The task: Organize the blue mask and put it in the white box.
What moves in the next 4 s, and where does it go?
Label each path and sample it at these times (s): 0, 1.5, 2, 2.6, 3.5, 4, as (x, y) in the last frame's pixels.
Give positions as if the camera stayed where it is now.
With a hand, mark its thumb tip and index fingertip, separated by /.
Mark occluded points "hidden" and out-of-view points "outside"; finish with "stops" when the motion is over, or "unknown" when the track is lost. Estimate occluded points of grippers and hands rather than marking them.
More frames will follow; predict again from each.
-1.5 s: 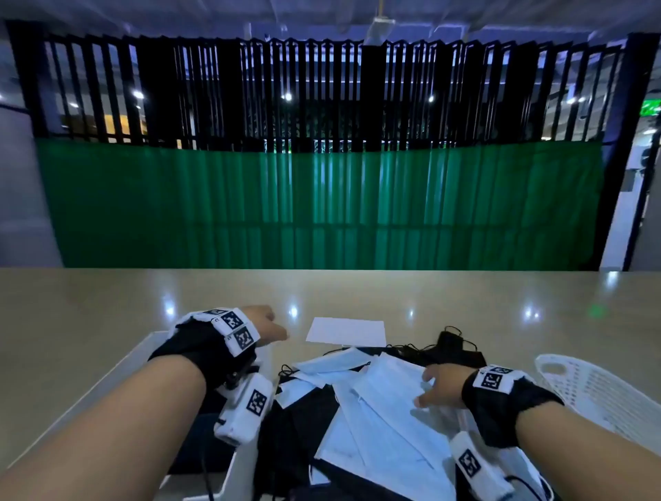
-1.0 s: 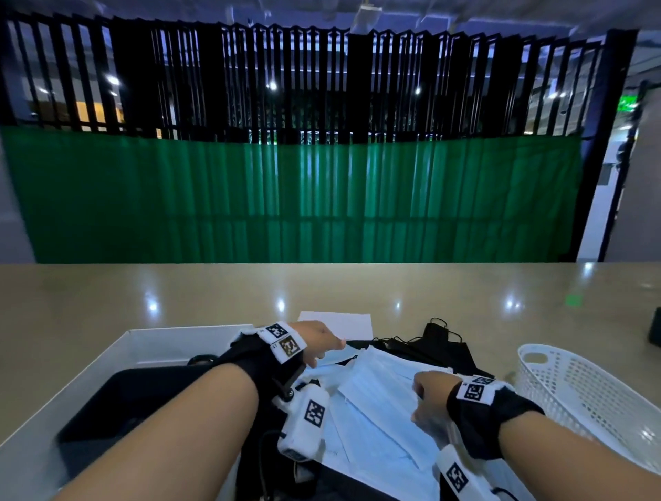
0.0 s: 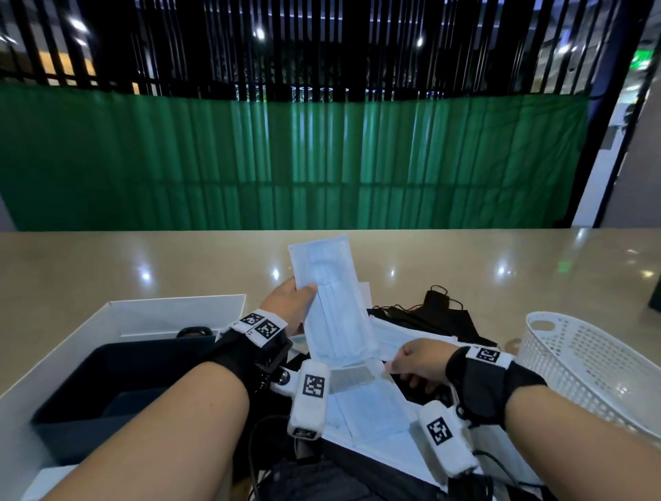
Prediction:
blue face mask stack: (333, 302) (332, 309) (323, 322) (348, 310) (344, 307) (342, 334)
blue face mask: (370, 403) (409, 296) (348, 304) hidden hidden hidden
left hand: (316, 281)/(324, 280) (308, 286)/(316, 283) (305, 278)/(317, 288) (311, 275)/(329, 279) (331, 318)/(338, 301) (351, 328)/(356, 310)
right hand: (383, 365)/(403, 378) (417, 301)/(431, 301) (373, 309)/(379, 293) (355, 323)/(362, 310) (352, 334)/(361, 317) (360, 334)/(350, 306)

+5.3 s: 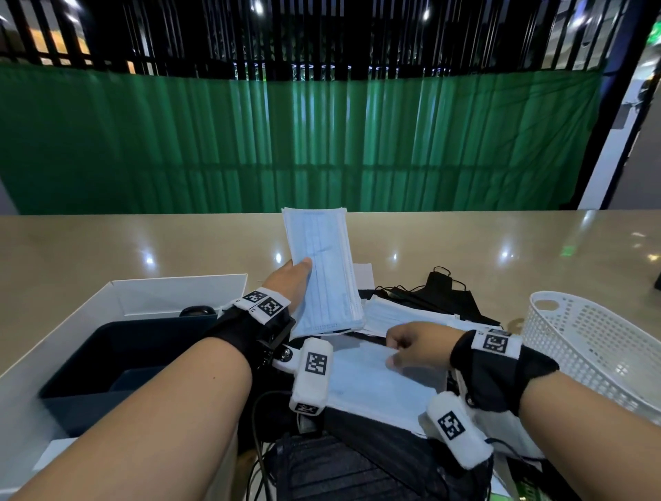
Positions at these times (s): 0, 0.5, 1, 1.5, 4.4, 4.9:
blue face mask stack: (323, 272) (335, 286) (329, 285) (338, 283) (329, 284) (342, 278)
blue face mask: (380, 382) (421, 285) (371, 272) (354, 281) hidden hidden
bunch of blue face masks: (413, 318) hidden hidden hidden (402, 246) (360, 277)
left hand: (312, 256)/(309, 261) (322, 259)/(318, 275) (318, 261)/(310, 287) (314, 256)/(306, 285) (307, 259)/(310, 284) (314, 250)/(320, 265)
right hand: (386, 361)/(398, 359) (427, 272)/(432, 278) (396, 257)/(383, 244) (382, 285)/(370, 278) (420, 246)/(418, 239) (375, 290)/(378, 273)

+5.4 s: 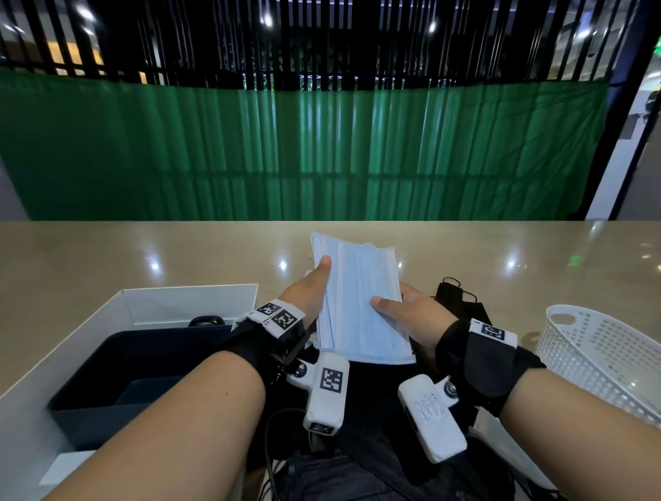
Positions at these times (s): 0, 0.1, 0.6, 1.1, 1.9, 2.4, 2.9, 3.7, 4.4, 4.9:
blue face mask stack: (358, 302) (359, 303) (363, 323) (356, 313) (371, 329) (361, 271) (381, 276) (379, 279) (360, 243) (298, 220)
left hand: (326, 252)/(328, 284) (342, 255)/(336, 274) (353, 294)/(358, 283) (370, 290)/(363, 288) (389, 323)/(378, 313) (340, 265)/(344, 270) (353, 280)/(347, 266) (351, 270)/(350, 270) (324, 243)/(324, 243) (250, 211)/(249, 207)
right hand: (366, 295)/(362, 289) (361, 299)/(356, 289) (373, 303)/(366, 285) (355, 337)/(351, 298) (362, 364)/(351, 329) (405, 301)/(406, 305) (435, 287)/(426, 290) (417, 289)/(417, 278) (424, 270)/(430, 265) (355, 325)/(354, 318)

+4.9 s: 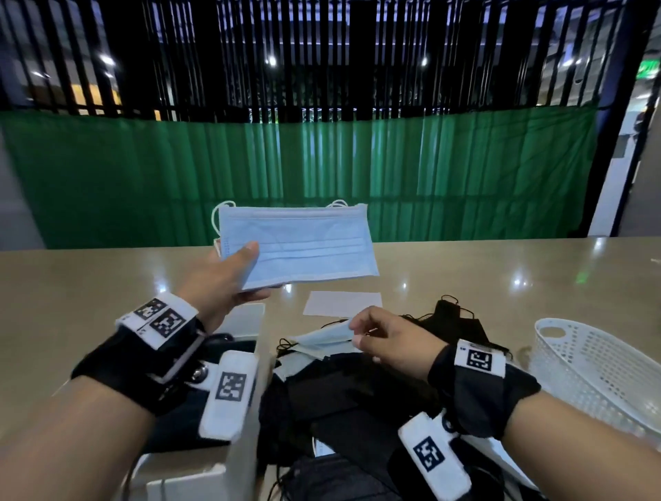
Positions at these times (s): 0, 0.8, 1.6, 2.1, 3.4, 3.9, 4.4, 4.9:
blue face mask stack: (297, 245) (91, 406) (126, 441) (174, 462) (174, 462) (174, 462) hidden hidden
blue face mask: hidden (482, 388) (482, 388) (482, 388) (505, 418) (484, 373) (347, 320) (337, 319)
left hand: (257, 238)/(256, 235) (45, 380)/(48, 374) (86, 440)/(97, 400) (133, 402)/(138, 389) (469, 391)/(449, 399) (480, 377)/(473, 372) (343, 321)/(339, 297) (330, 317)/(333, 305)
right hand: (350, 337)/(349, 331) (219, 385)/(209, 381) (220, 385)/(208, 380) (219, 385)/(207, 378) (514, 403)/(546, 383) (492, 350)/(500, 316) (479, 351)/(478, 349) (469, 370)/(490, 364)

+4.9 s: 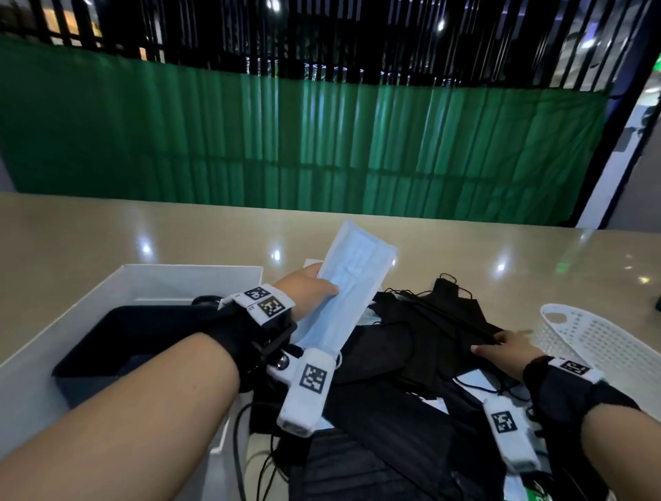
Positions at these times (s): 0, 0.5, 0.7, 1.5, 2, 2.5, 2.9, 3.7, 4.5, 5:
blue face mask: (346, 289) (346, 275) (348, 273) (349, 273) (345, 274) (348, 278) (347, 279) (346, 279) (343, 275) (341, 271)
blue face mask: (477, 384) (477, 384) (477, 384) (477, 384) (477, 384) (477, 384) (477, 384) (455, 287) (430, 267) (436, 352)
black face mask: (434, 336) (434, 336) (440, 336) (411, 325) (409, 335) (409, 335) (409, 335) (409, 335) (409, 335) hidden
left hand: (337, 287)/(339, 274) (337, 272)/(334, 266) (336, 271)/(337, 268) (334, 271)/(334, 268) (332, 273)/(332, 268) (334, 274)/(334, 271) (335, 276)/(336, 272) (334, 272)/(333, 269) (331, 271)/(330, 268) (327, 268)/(327, 265)
right hand: (471, 350)/(491, 346) (463, 355)/(488, 346) (486, 342)/(492, 323) (415, 313)/(411, 297) (463, 341)/(474, 327) (485, 369)/(500, 349) (506, 357)/(501, 337) (457, 241)/(457, 235) (439, 222)/(444, 214) (479, 335)/(467, 332)

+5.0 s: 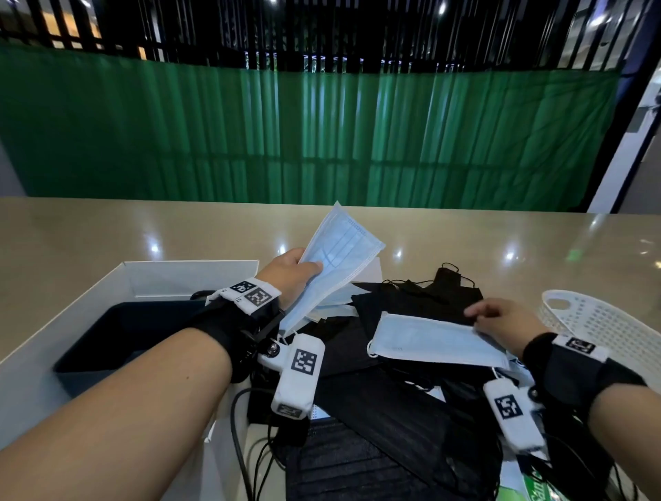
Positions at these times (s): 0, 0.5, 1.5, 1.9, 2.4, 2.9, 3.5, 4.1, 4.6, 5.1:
blue face mask: (334, 261) (333, 267) (325, 292) (327, 288) (334, 288) (332, 287) (333, 285) (324, 274) (320, 270) (323, 283)
blue face mask: (436, 341) (399, 379) (398, 242) (347, 290) hidden hidden hidden hidden hidden hidden
bunch of blue face masks: hidden hidden hidden hidden hidden hidden (467, 261) (468, 202) (432, 323) (430, 233)
black face mask: hidden hidden hidden hidden hidden hidden (418, 270) (431, 286) (402, 369) (402, 369)
left hand: (322, 259)/(322, 256) (321, 264)/(322, 259) (315, 252)/(304, 269) (333, 254)/(331, 275) (324, 288)/(329, 276) (319, 286)/(325, 271) (318, 287)/(326, 270) (312, 274)/(317, 259) (306, 272)/(310, 257) (317, 272)/(314, 262)
right hand: (480, 323)/(467, 320) (406, 347)/(423, 352) (407, 258)/(427, 225) (352, 300)/(370, 265) (425, 297)/(430, 289) (486, 337)/(501, 347) (489, 246)/(494, 257) (515, 206)/(512, 209) (460, 331)/(464, 335) (462, 249)/(457, 250)

